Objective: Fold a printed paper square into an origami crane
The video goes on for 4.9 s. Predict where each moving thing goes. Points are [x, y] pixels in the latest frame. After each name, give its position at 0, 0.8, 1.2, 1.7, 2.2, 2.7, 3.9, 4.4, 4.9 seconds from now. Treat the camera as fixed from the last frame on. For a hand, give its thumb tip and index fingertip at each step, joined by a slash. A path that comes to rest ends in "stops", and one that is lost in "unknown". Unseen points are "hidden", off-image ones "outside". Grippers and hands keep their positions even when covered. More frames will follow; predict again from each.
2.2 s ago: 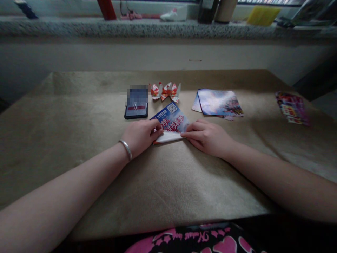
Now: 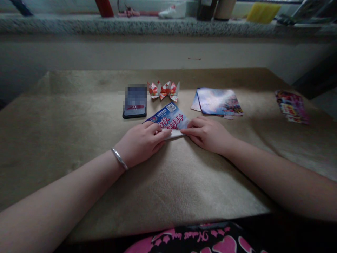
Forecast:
left hand: [165, 141]/[168, 134] [170, 146]/[175, 134] [170, 145]/[174, 134] [170, 146]/[175, 134] [171, 147]/[175, 134] [171, 147]/[175, 133] [171, 152]/[177, 134] [170, 152]/[178, 137] [169, 151]/[178, 137]
right hand: [188, 135]/[181, 134] [191, 133]/[188, 135] [190, 133]/[187, 135] [190, 134]/[187, 135] [190, 134]/[189, 136] [190, 134]/[189, 136] [188, 138]/[180, 138] [190, 138]/[183, 138] [199, 134]/[191, 136]

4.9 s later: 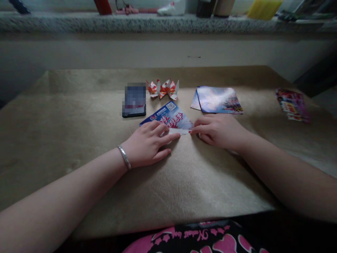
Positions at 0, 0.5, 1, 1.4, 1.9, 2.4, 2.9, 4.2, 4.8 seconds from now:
left hand: [171, 150]/[179, 136] [171, 150]/[179, 135] [171, 150]/[179, 135] [172, 149]/[179, 135] [170, 150]/[177, 138] [169, 148]/[181, 133] [164, 148]/[176, 138] [157, 140]/[161, 147] [152, 143]/[154, 149]
right hand: [201, 132]/[193, 134] [208, 130]/[198, 134] [210, 128]/[203, 133] [196, 136]/[188, 137] [192, 138]/[182, 138] [191, 137]/[182, 137] [193, 137]/[184, 138] [196, 139]/[186, 139] [197, 138]/[187, 139]

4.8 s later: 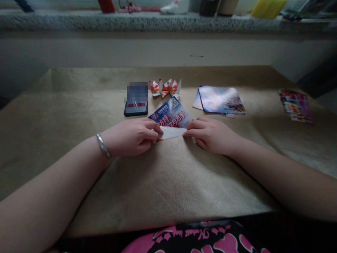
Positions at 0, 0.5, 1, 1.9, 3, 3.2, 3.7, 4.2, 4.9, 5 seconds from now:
printed paper square: [172, 120] [171, 119] [172, 120] [173, 120] [183, 127] [183, 128] [175, 127] [178, 123] stops
left hand: [149, 140]/[150, 147] [154, 144]/[166, 141] [148, 142]/[156, 146] [149, 139]/[151, 147] [159, 137]/[166, 138] [161, 138]/[166, 134] [163, 138]/[169, 126] [167, 149]/[175, 136] [160, 141]/[172, 136] [159, 141]/[172, 137]
right hand: [195, 137]/[185, 138] [195, 136]/[184, 136] [195, 137]/[185, 137] [208, 130]/[201, 135] [207, 124]/[196, 125] [201, 126]/[194, 125] [192, 134]/[191, 134] [197, 136]/[187, 127] [195, 140]/[191, 138] [193, 140]/[191, 140]

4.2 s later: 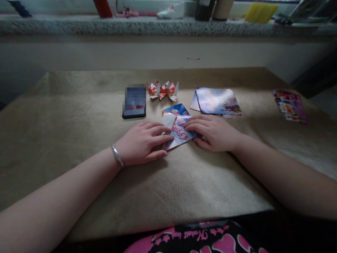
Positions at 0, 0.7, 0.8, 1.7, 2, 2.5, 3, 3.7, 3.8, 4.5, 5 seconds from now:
printed paper square: [177, 126] [178, 128] [179, 128] [188, 130] [189, 129] [189, 128] [184, 126] [183, 128] [183, 128] [182, 126] [188, 124]
left hand: [168, 152]/[174, 138] [160, 144]/[171, 139] [159, 144]/[172, 140] [160, 142]/[171, 136] [162, 144]/[172, 138] [163, 146]/[174, 139] [165, 147]/[174, 138] [162, 145]/[172, 139] stops
right hand: [196, 139]/[186, 130] [193, 142]/[190, 141] [192, 143]/[190, 142] [193, 131]/[196, 134] [194, 128]/[197, 131] [195, 126]/[196, 127] [183, 133]/[185, 134] [183, 133]/[188, 134] [183, 133]/[188, 134] [181, 136]/[187, 133] [176, 136]/[180, 136]

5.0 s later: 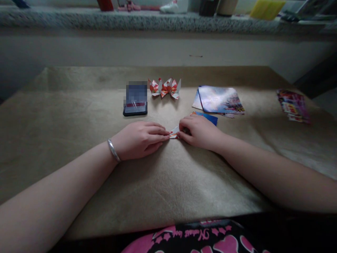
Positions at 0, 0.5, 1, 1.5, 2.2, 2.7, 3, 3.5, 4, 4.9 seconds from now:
left hand: [164, 142]/[173, 139] [164, 142]/[170, 140] [163, 142]/[168, 140] [158, 142]/[165, 143] [160, 139]/[170, 138] [163, 140]/[170, 138] [161, 140]/[167, 140] [162, 140]/[166, 140] [162, 140]/[165, 140] [160, 140]/[167, 138]
right hand: [178, 134]/[182, 134] [177, 134]/[181, 134] [177, 134]/[181, 134] [178, 135]/[183, 134] [174, 132]/[176, 131] [175, 137]/[174, 138] [177, 136]/[171, 137] [174, 138]/[166, 138] [178, 137]/[171, 137] [186, 137]/[175, 136]

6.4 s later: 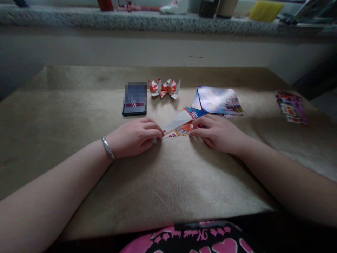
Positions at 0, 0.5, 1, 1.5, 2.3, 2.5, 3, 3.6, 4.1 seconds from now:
printed paper square: [185, 123] [186, 123] [186, 124] [186, 124] [185, 123] [185, 124] [185, 124] [178, 124] [176, 128]
left hand: [155, 138]/[161, 140] [153, 138]/[160, 141] [152, 138]/[159, 142] [151, 138]/[157, 143] [158, 140]/[165, 139] [156, 139]/[161, 142] [154, 139]/[155, 143] [161, 138]/[166, 138] [161, 141]/[169, 135]
right hand: [202, 135]/[190, 135] [209, 133]/[195, 136] [211, 131]/[200, 136] [213, 130]/[204, 137] [195, 137]/[185, 137] [202, 135]/[193, 138] [201, 131]/[197, 130] [193, 129]/[187, 129] [194, 126]/[184, 122]

